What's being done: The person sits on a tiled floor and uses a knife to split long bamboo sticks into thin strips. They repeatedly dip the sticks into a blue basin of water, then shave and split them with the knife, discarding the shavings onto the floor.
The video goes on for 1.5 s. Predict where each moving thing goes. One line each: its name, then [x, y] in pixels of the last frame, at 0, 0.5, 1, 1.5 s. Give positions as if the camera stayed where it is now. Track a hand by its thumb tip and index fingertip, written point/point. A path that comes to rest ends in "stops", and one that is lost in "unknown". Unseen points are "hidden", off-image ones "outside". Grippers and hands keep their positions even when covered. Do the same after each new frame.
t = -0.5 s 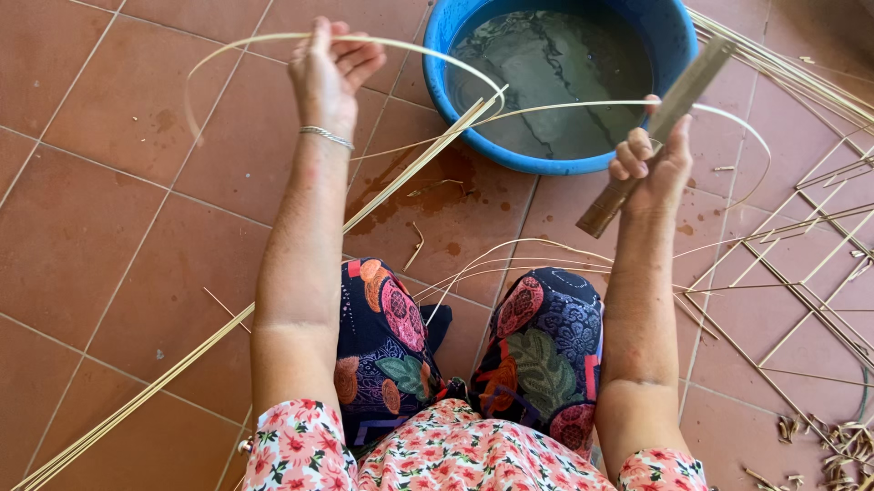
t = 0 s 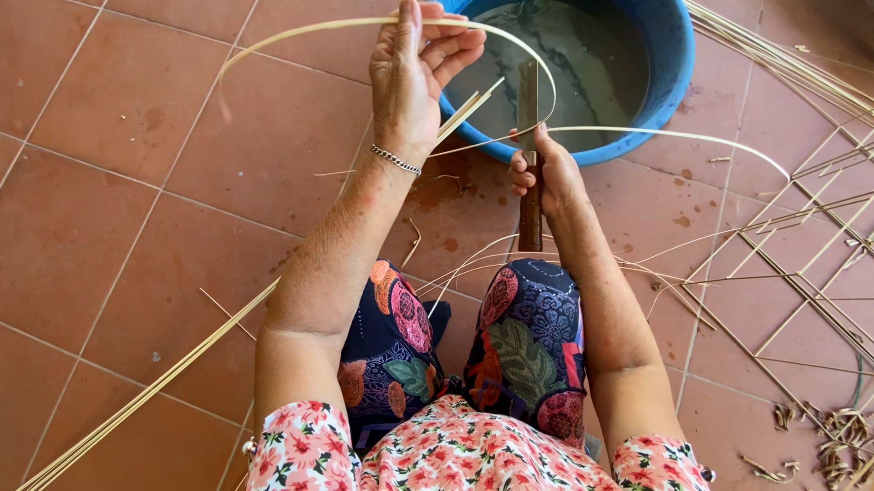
knife with wooden handle: [529, 153] [520, 151] [558, 147] [532, 149]
long thin bamboo strip: [552, 106] [505, 113] stops
left hand: [401, 3]/[436, 13] [503, 71]/[503, 84] [397, 54]/[414, 71] [445, 35]/[458, 52]
right hand: [546, 121]/[516, 134] [525, 115]/[509, 136] [576, 112]/[543, 129] [547, 118]/[516, 124]

